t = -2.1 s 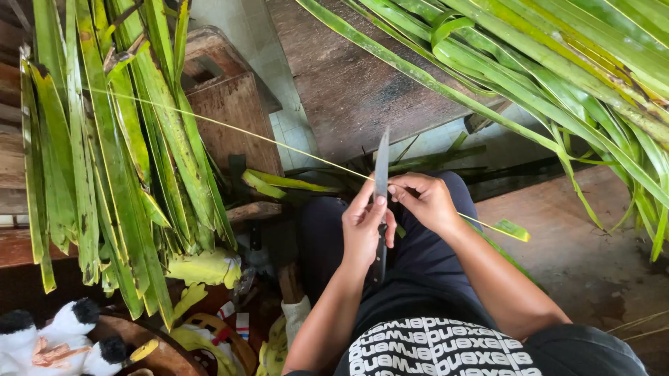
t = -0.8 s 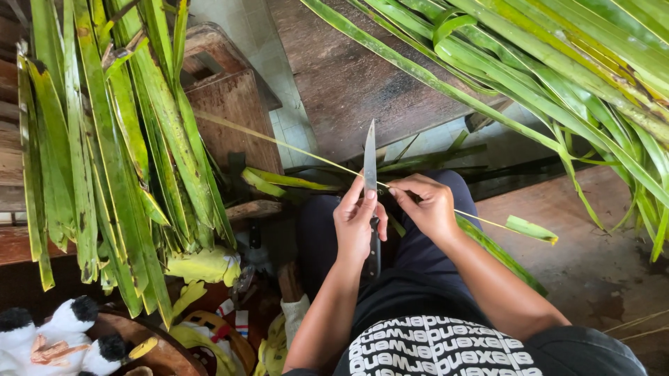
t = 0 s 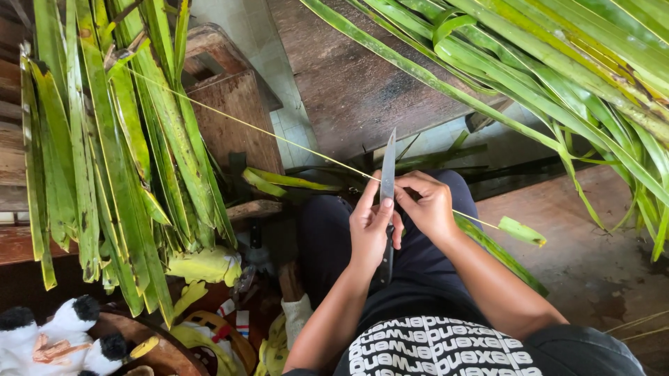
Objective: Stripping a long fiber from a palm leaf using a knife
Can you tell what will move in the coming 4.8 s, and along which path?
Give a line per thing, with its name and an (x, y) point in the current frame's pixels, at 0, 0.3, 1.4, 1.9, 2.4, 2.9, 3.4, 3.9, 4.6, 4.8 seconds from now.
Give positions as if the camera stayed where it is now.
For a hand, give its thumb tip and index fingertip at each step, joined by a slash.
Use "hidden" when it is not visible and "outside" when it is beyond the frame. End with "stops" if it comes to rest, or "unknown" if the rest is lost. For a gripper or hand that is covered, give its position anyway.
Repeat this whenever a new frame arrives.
black-handled knife: (387, 204) (380, 203) (376, 200) (386, 205) (382, 206) (372, 200) (372, 199) (381, 206) (390, 214) (391, 216)
long thin palm leaf rib: (301, 147) (292, 140) (288, 147) (276, 136) (266, 117) (251, 128) (257, 107) (250, 111) (248, 101) (258, 94)
left hand: (391, 201)/(378, 171) (383, 199)/(371, 169) (377, 195)/(365, 166) (388, 201)/(379, 174) (386, 200)/(375, 171) (372, 196)/(358, 168) (374, 195)/(362, 166) (383, 201)/(371, 172) (392, 211)/(379, 176) (393, 213)/(385, 176)
right hand: (394, 189)/(390, 186) (392, 190)/(389, 186) (388, 191)/(385, 184) (391, 194)/(388, 189) (391, 197)/(388, 195) (391, 193)/(389, 193) (388, 208)/(386, 196) (391, 196)/(385, 193) (397, 194)/(394, 192) (402, 191)/(398, 199)

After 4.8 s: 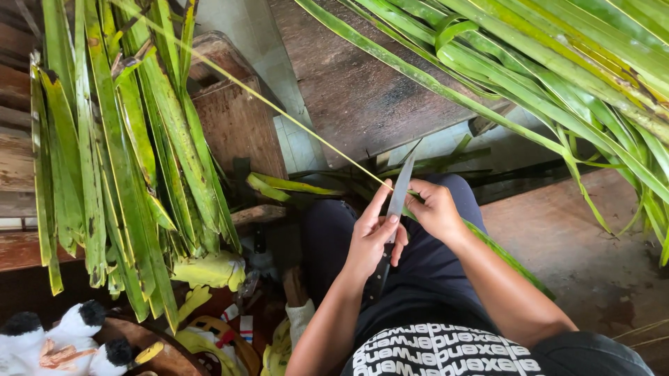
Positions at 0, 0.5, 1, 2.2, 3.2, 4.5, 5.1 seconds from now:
black-handled knife: (393, 220) (395, 224) (392, 221) (382, 216) (381, 213) (383, 214) (376, 210)
long thin palm leaf rib: (261, 98) (269, 95) (273, 90) (283, 92) (281, 94) (287, 94) (276, 108)
left hand: (395, 217)/(387, 180) (397, 224)/(393, 187) (395, 218)/(390, 184) (385, 211)/(377, 179) (384, 207)/(377, 178) (386, 209)/(379, 178) (378, 206)/(370, 176)
right hand: (404, 196)/(400, 203) (406, 198)/(401, 203) (404, 197)/(400, 201) (396, 202)/(388, 201) (397, 200)/(388, 199) (391, 199)/(382, 194) (393, 202)/(385, 205)

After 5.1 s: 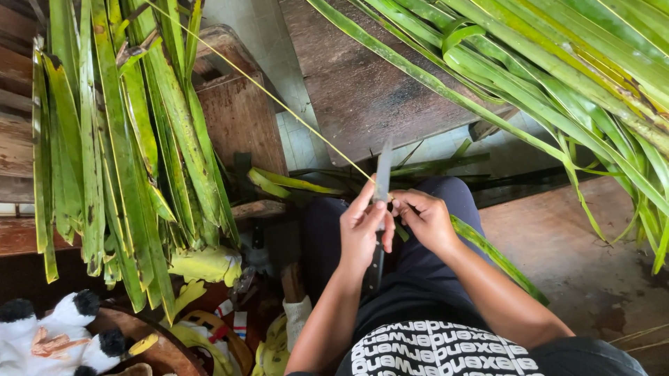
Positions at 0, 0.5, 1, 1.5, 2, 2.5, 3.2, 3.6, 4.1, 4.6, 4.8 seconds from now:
black-handled knife: (379, 209) (393, 217) (387, 213) (393, 217) (386, 211) (386, 212) (383, 207) (387, 208) (385, 209) (384, 209) (381, 204)
long thin palm leaf rib: (282, 104) (299, 108) (301, 110) (309, 109) (300, 116) (303, 117) (305, 118) (308, 122) (312, 125) stops
left hand: (382, 205)/(374, 175) (397, 212)/(387, 177) (392, 207)/(384, 176) (397, 210)/(387, 176) (389, 205)/(381, 175) (390, 205)/(382, 174) (386, 197)/(377, 168) (390, 199)/(381, 170) (387, 199)/(379, 170) (388, 199)/(378, 168) (382, 196)/(372, 166)
right hand: (397, 201)/(389, 204) (402, 195)/(396, 196) (400, 196)/(392, 193) (403, 195)/(396, 191) (399, 196)/(392, 193) (396, 191)/(391, 189) stops

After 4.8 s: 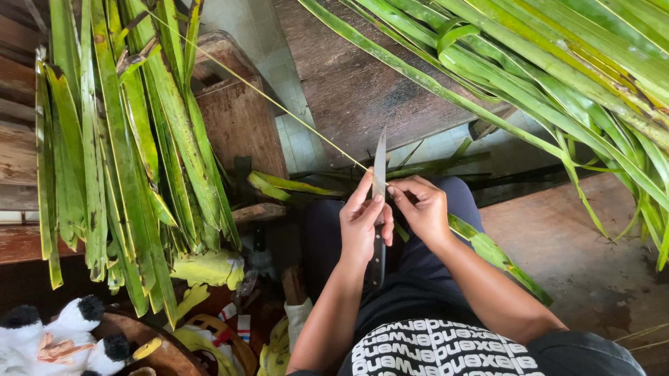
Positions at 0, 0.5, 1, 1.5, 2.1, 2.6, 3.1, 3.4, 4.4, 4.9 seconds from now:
black-handled knife: (378, 206) (386, 211) (381, 207) (389, 212) (379, 206) (386, 211) (394, 218) (392, 216) (376, 206) (387, 214)
long thin palm leaf rib: (311, 129) (320, 128) (323, 131) (331, 132) (329, 138) (334, 137) (329, 144) (336, 144) (337, 147) (344, 151)
left hand: (380, 198)/(369, 168) (390, 204)/(381, 173) (383, 199)/(374, 172) (392, 204)/(383, 175) (380, 199)/(369, 169) (389, 204)/(376, 170) (398, 213)/(386, 177) (394, 210)/(385, 177) (376, 198)/(367, 168) (391, 207)/(383, 176)

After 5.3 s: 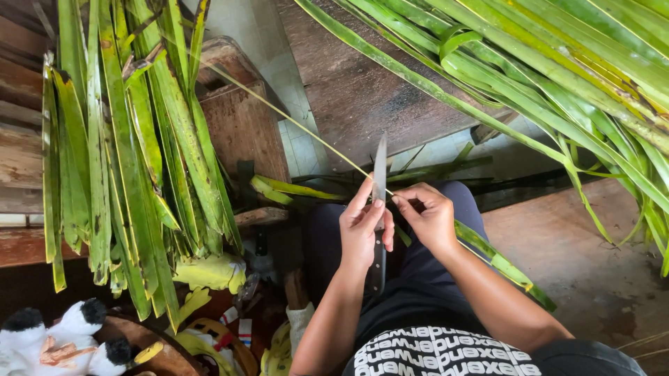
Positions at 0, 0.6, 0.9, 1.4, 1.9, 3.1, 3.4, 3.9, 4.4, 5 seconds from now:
black-handled knife: (378, 211) (393, 220) (390, 218) (393, 218) (385, 212) (390, 214) (384, 210) (395, 220) (388, 215) (394, 216)
long thin palm leaf rib: (349, 161) (357, 168) (357, 170) (361, 168) (359, 170) (366, 169) (366, 173) (371, 172) (371, 175) (375, 170)
left hand: (380, 203)/(372, 173) (396, 213)/(389, 180) (393, 210)/(388, 179) (397, 211)/(390, 178) (387, 203)/(383, 173) (394, 205)/(389, 176) (386, 201)/(381, 174) (399, 213)/(391, 180) (391, 206)/(384, 176) (396, 207)/(387, 174)

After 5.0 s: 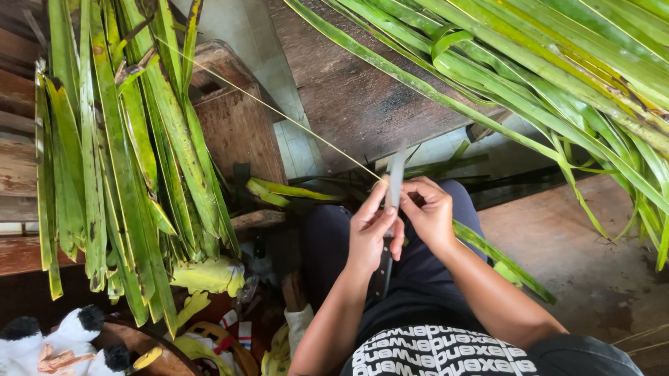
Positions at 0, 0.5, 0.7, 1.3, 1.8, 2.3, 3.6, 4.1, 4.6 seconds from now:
black-handled knife: (390, 218) (379, 210) (383, 212) (386, 217) (392, 220) (382, 211) (393, 220) (388, 216) (384, 214)
long thin palm leaf rib: (370, 172) (370, 176) (375, 178) (375, 179) (381, 180) (377, 180) (383, 181) (388, 186) (391, 192)
left hand: (392, 209)/(383, 176) (380, 204)/(372, 175) (384, 205)/(377, 176) (389, 208)/(379, 177) (395, 212)/(388, 181) (383, 205)/(375, 175) (396, 213)/(387, 179) (391, 210)/(383, 177) (387, 207)/(377, 175)

